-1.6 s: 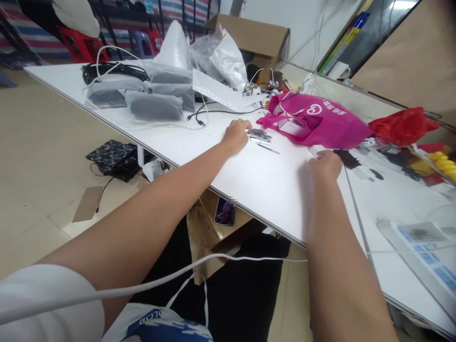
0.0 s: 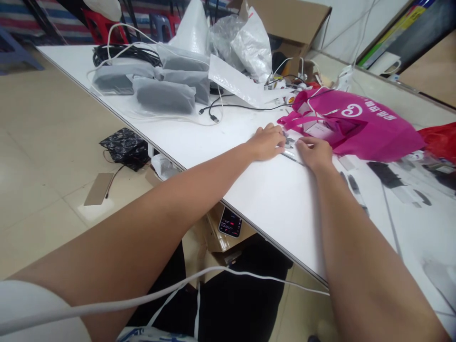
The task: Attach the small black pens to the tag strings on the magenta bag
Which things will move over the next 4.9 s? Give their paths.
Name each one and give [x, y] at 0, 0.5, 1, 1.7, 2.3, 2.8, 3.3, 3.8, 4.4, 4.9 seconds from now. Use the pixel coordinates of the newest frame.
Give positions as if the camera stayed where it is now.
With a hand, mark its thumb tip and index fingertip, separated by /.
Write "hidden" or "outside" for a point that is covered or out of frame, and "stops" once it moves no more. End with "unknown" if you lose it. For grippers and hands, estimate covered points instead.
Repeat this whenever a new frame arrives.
white pen barrel: hidden hidden hidden hidden hidden hidden hidden [292, 124] [306, 172] [300, 162]
thin black pen refill: [292, 159] [292, 159] [292, 159] [295, 161] [298, 185] stops
small white pen tip piece: hidden hidden hidden hidden [313, 143] [312, 147] [301, 151] [322, 143] [339, 150] [327, 148]
left hand: [279, 150]/[280, 152] [279, 150]/[281, 152] [279, 149]/[281, 152] [281, 147]/[281, 151] [282, 155]/[285, 156] [287, 141]/[290, 145] [287, 134]/[290, 140] [285, 127]/[292, 130] [295, 182]/[296, 181] [289, 167]/[291, 168]
right hand: [297, 144]/[296, 142] [294, 145]/[291, 142] [293, 149]/[289, 150] [310, 151]/[312, 151] [307, 147]/[313, 147] [304, 138]/[310, 143] [300, 151]/[301, 150] [313, 138]/[318, 144] [332, 155]/[336, 152] [321, 156]/[318, 153]

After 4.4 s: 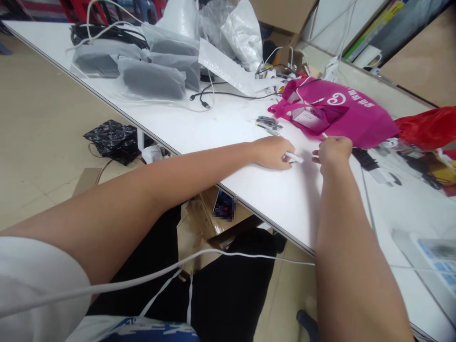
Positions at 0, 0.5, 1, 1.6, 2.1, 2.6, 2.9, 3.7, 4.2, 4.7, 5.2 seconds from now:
white pen barrel: [294, 157] [289, 147] [283, 138] [264, 112] [218, 209] [220, 206] [221, 204] [288, 130] [287, 123] [285, 98] [296, 124]
small white pen tip piece: [324, 136] [313, 134] [303, 132] [278, 138] [293, 134] [296, 131] [297, 130] [302, 126] [300, 125] hidden hidden
left hand: [284, 166]/[285, 166] [278, 153]/[280, 154] [274, 144]/[276, 143] [272, 117]/[262, 127] [225, 213]/[214, 220] [221, 190]/[226, 193] [226, 214]/[213, 220] [299, 135]/[284, 141] [299, 122]/[279, 137] [300, 89]/[287, 114] [303, 115]/[290, 118]
right hand: [318, 141]/[321, 138] [308, 142]/[305, 138] [303, 135]/[302, 134] [279, 139]/[279, 138] [293, 132]/[291, 133] [290, 132]/[293, 133] [292, 128]/[296, 131] [300, 125]/[303, 128] [293, 118]/[303, 128] [281, 130]/[285, 133] [293, 124]/[300, 130]

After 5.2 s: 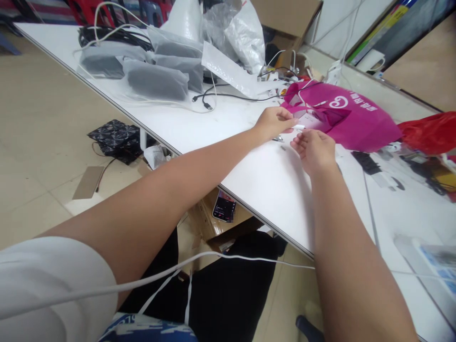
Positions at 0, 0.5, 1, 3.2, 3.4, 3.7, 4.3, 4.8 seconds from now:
white pen barrel: [298, 126] [296, 126] [292, 129] hidden hidden hidden hidden [284, 126]
left hand: [305, 118]/[292, 120] [299, 129]/[294, 135] [297, 130]/[291, 139] [297, 106]/[291, 122] [288, 113]/[285, 128] [274, 137]/[276, 136] [270, 149]/[271, 135] [282, 143]/[279, 137]
right hand: [295, 126]/[302, 133] [302, 126]/[305, 132] [297, 127]/[305, 132] [286, 147]/[288, 148] [287, 147]/[288, 150] [285, 149]/[284, 151] [292, 156]/[294, 162] [295, 147]/[295, 144]

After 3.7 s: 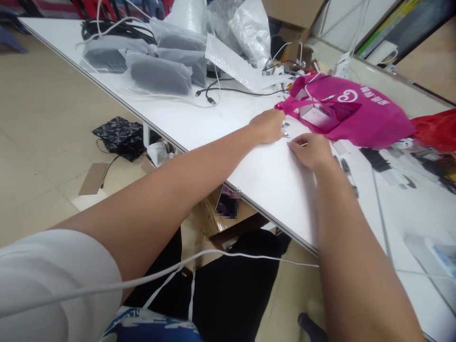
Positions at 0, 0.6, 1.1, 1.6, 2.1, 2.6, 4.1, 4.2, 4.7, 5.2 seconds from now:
thin black pen refill: [294, 144] hidden hidden hidden [302, 125] [316, 123] [308, 114] [306, 114] [306, 115] [318, 115]
left hand: [279, 133]/[281, 132] [275, 145]/[276, 130] [287, 138]/[285, 132] [296, 136]/[291, 132] [297, 133]/[294, 130] [311, 122]/[293, 134] [310, 80]/[298, 121] [302, 80]/[295, 122] [308, 92]/[308, 118] [326, 95]/[313, 122]
right hand: [290, 145]/[289, 147] [298, 152]/[300, 159] [301, 143]/[301, 139] [295, 126]/[302, 130] [299, 121]/[304, 127] [328, 121]/[330, 119] [311, 108]/[311, 113] [311, 108]/[310, 112] [312, 110]/[310, 114] [317, 112]/[316, 115]

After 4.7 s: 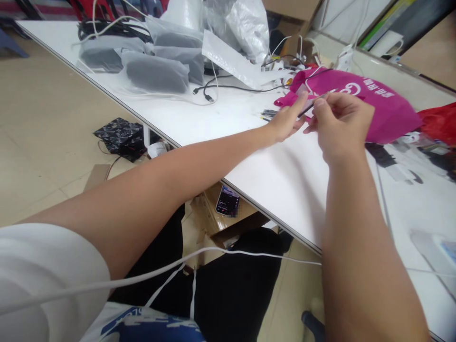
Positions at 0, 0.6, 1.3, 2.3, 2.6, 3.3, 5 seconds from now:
thin black pen refill: [306, 110] [319, 110] [320, 112] [322, 114] [323, 114] [319, 114] hidden
left hand: [308, 87]/[308, 114] [326, 89]/[314, 118] [315, 114]/[305, 126] [321, 115]/[305, 129] [319, 116]/[306, 129] [317, 116]/[305, 128] unknown
right hand: [312, 105]/[310, 109] [318, 107]/[316, 110] [340, 105]/[342, 101] [334, 107]/[338, 102] [338, 105]/[339, 102] [329, 103]/[330, 102] [298, 116]/[303, 118]

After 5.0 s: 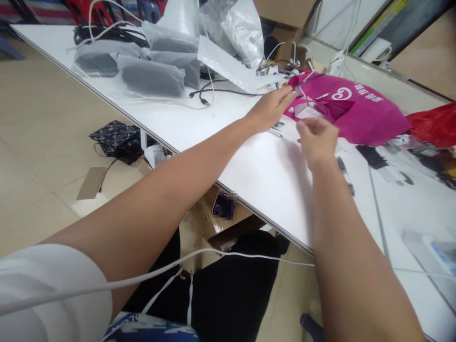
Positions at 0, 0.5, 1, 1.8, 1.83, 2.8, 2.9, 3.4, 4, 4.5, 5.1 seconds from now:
white pen barrel: [305, 121] [302, 123] [315, 121] [319, 115] [319, 115] [308, 116] [308, 116] [308, 118] [308, 121] [307, 123] [303, 124]
thin black pen refill: hidden [292, 97] [294, 119] [298, 119] [298, 119] [293, 122] [293, 122] [294, 123] hidden hidden hidden
right hand: [292, 119]/[297, 122] [294, 126]/[300, 125] [322, 109]/[324, 119] [331, 96]/[325, 112] [331, 96]/[325, 112] [299, 108]/[303, 124] [299, 108]/[303, 124] [295, 105]/[306, 127] [300, 104]/[307, 125] [306, 103]/[310, 125] [302, 108]/[307, 127]

